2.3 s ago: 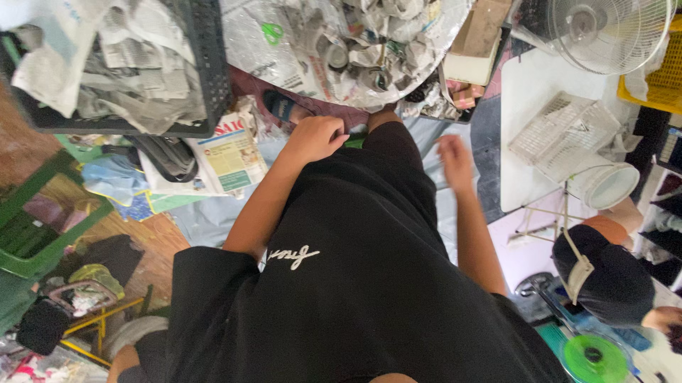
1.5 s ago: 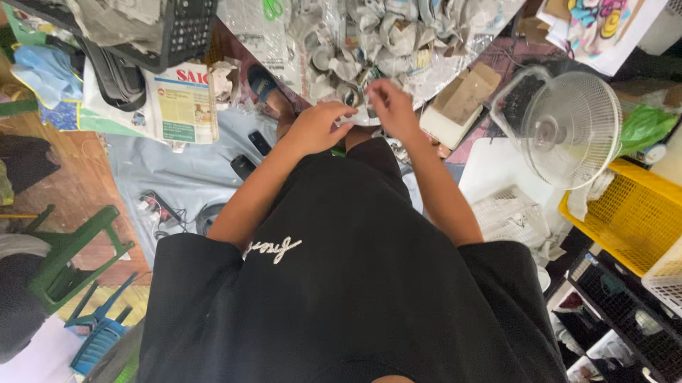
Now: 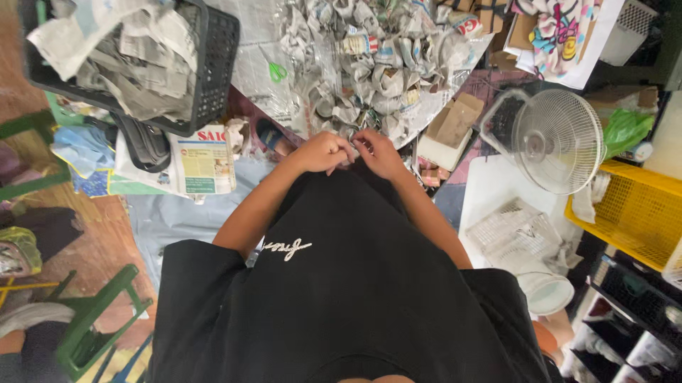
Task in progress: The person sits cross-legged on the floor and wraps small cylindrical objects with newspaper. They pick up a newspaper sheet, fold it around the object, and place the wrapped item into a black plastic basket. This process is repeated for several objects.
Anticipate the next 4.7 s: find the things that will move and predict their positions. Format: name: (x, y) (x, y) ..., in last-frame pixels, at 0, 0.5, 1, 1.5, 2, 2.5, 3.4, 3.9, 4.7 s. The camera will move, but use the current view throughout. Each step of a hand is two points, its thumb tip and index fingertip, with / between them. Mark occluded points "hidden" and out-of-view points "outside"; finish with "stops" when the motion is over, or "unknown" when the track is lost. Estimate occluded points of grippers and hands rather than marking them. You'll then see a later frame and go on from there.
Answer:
white ceramic cup: (328, 98) (328, 98) (328, 98) (328, 98) (328, 98) (328, 98) (324, 72) (322, 81) (318, 97)
newspaper wrapping sheet with blue headline: (325, 103) (325, 103) (325, 103) (325, 103) (325, 103) (325, 103) (334, 85) (335, 76) (328, 94)
left hand: (344, 155)/(348, 161) (349, 184)/(347, 172) (337, 170)/(331, 171) (330, 145)/(326, 148) (335, 145)/(330, 142) (331, 129)/(308, 104) (332, 107)/(330, 73) (326, 100)/(326, 75) (325, 108)/(317, 86)
right hand: (358, 144)/(357, 139) (333, 208)/(335, 205) (343, 178)/(342, 184) (340, 161)/(340, 161) (337, 171)/(337, 164) stops

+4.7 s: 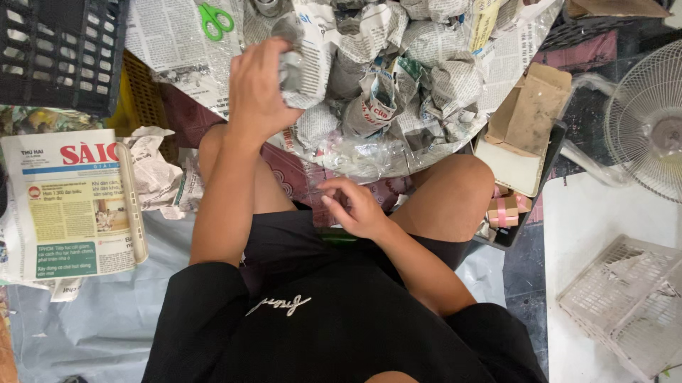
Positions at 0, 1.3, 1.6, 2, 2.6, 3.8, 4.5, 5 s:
white ceramic cup: (290, 70) (346, 168) (325, 181) (295, 162) (260, 92) (265, 114) stops
newspaper wrapping sheet with blue headline: (307, 62) (331, 193) (321, 199) (351, 168) (339, 195) (324, 196) (333, 162) (341, 170)
left hand: (304, 93)/(287, 47) (296, 214)/(318, 184) (333, 218)/(316, 180) (310, 186)/(283, 144) (280, 111)/(241, 78) (318, 191)/(331, 160) (303, 141)/(297, 127) (312, 154)/(311, 148)
right hand: (326, 200)/(323, 187) (355, 192)/(348, 162) (347, 193)/(340, 173) (367, 182)/(358, 164) (365, 205)/(362, 191) (340, 192)/(326, 184) (352, 183)/(365, 157) (387, 154)/(383, 149)

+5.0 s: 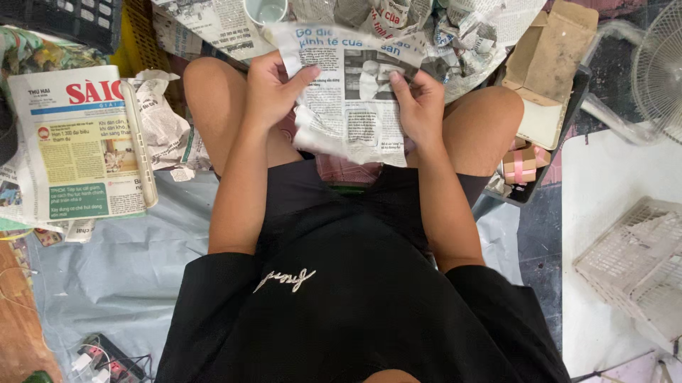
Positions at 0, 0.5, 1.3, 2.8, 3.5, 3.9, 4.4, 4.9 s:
newspaper wrapping sheet with blue headline: (346, 94) (349, 102) (337, 111) (331, 144) (344, 131) (345, 118) (326, 120) (338, 83)
left hand: (317, 71)/(316, 67) (307, 86)/(313, 72) (287, 92)/(297, 78) (340, 103)/(339, 95) (337, 102)/(335, 95) (320, 87)/(317, 77) (320, 96)/(317, 92) (309, 69)/(308, 67)
right hand: (394, 75)/(390, 72) (393, 83)/(395, 68) (385, 94)/(400, 68) (356, 103)/(359, 102) (378, 82)/(377, 74) (385, 78)/(385, 70) (354, 110)/(362, 83) (342, 107)/(354, 73)

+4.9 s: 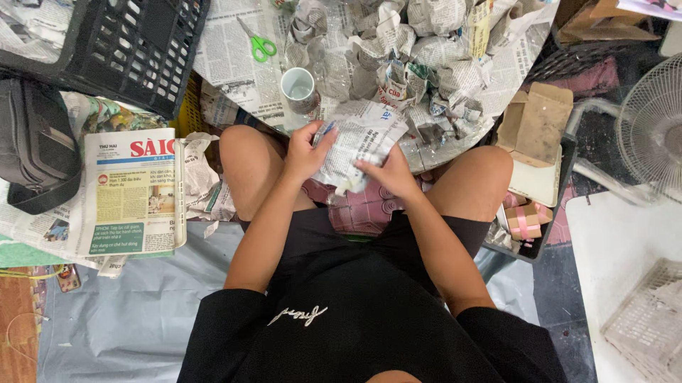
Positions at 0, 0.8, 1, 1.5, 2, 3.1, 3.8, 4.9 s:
newspaper wrapping sheet with blue headline: (357, 143) (360, 147) (360, 148) (363, 150) (364, 160) (356, 172) (355, 178) (369, 137)
left hand: (334, 132)/(333, 131) (324, 136)/(330, 132) (319, 137)/(329, 138) (324, 141)/(336, 142) (329, 145)/(341, 147) (352, 160)/(350, 155) (356, 162)/(357, 154) (353, 139)/(339, 144)
right hand: (360, 161)/(370, 135) (385, 140)/(386, 129) (387, 140)/(386, 137) (385, 140)/(395, 119) (378, 150)/(386, 126) (366, 161)/(368, 153) (366, 157)/(368, 153) (375, 150)/(379, 133)

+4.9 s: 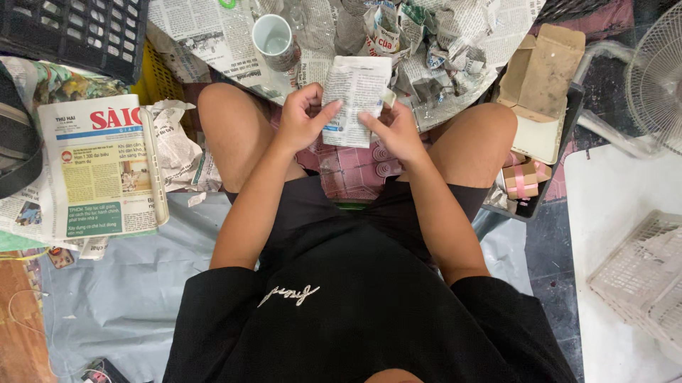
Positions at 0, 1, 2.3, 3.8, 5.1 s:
newspaper wrapping sheet with blue headline: (355, 101) (355, 126) (352, 127) (355, 119) (348, 117)
left hand: (338, 105)/(322, 111) (320, 117)/(334, 119) (345, 121)/(343, 113) (329, 113)/(343, 110) (342, 123)/(339, 115)
right hand: (362, 116)/(367, 96) (376, 122)/(369, 115) (354, 122)/(362, 95) (368, 113)/(362, 109) (358, 112)/(364, 115)

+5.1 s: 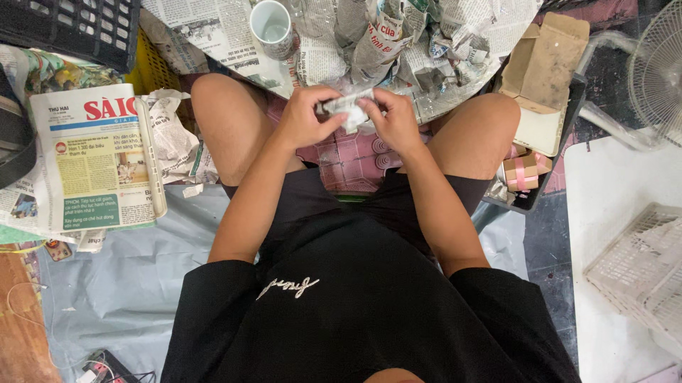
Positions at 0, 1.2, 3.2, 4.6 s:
left hand: (344, 114)/(341, 105) (335, 111)/(348, 112) outside (329, 103)/(338, 49)
right hand: (360, 103)/(367, 105) (362, 112)/(357, 108) (273, 158)/(255, 115) (352, 127)/(344, 92)

